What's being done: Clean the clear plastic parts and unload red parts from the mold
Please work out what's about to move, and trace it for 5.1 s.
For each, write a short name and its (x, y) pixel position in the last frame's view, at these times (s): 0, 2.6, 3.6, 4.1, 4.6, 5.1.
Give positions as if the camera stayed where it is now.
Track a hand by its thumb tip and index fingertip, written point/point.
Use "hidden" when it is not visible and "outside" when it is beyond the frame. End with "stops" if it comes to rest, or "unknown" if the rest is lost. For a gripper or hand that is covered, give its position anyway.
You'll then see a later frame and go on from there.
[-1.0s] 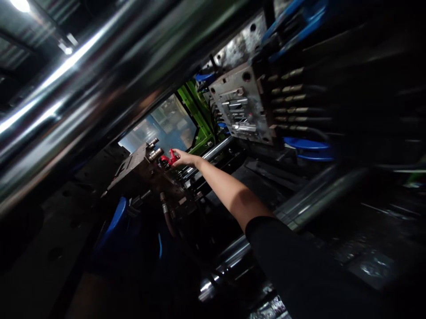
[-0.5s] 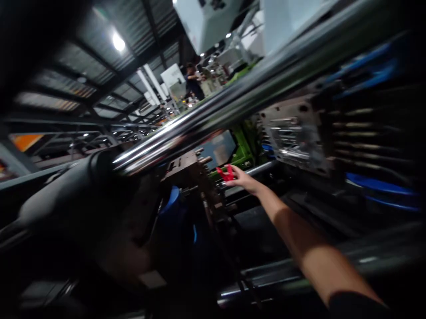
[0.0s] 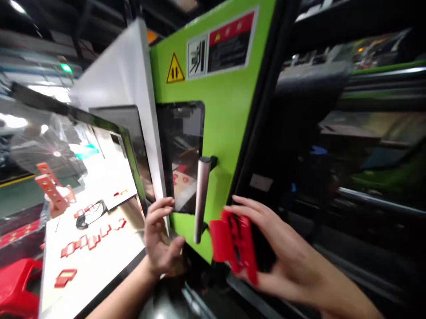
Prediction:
red plastic frame part: hidden (35, 171) (57, 253) (42, 249) (48, 243) (62, 244)
red plastic frame part: hidden (107, 205) (20, 141) (25, 166) (59, 241) (66, 240)
left hand: (186, 234)/(173, 207) (20, 176)/(39, 175) (48, 261)/(56, 258) (38, 255)/(39, 258) (50, 246)/(48, 249) (65, 245)/(63, 248)

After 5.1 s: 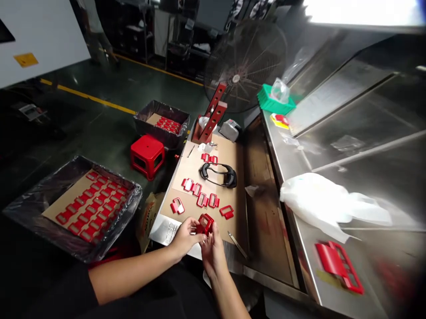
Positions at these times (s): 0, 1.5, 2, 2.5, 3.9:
red plastic frame part: (203, 224) (174, 180) hidden hidden hidden
red plastic frame part: (208, 224) (176, 179) hidden hidden hidden
left hand: (207, 236)/(200, 226) (176, 177)/(175, 180) (156, 183)/(156, 185) (150, 224)/(148, 224) (168, 247)/(180, 241)
right hand: (214, 223)/(206, 217) (167, 184)/(164, 184) (165, 185)/(166, 186) (171, 197)/(171, 194) (181, 245)/(179, 247)

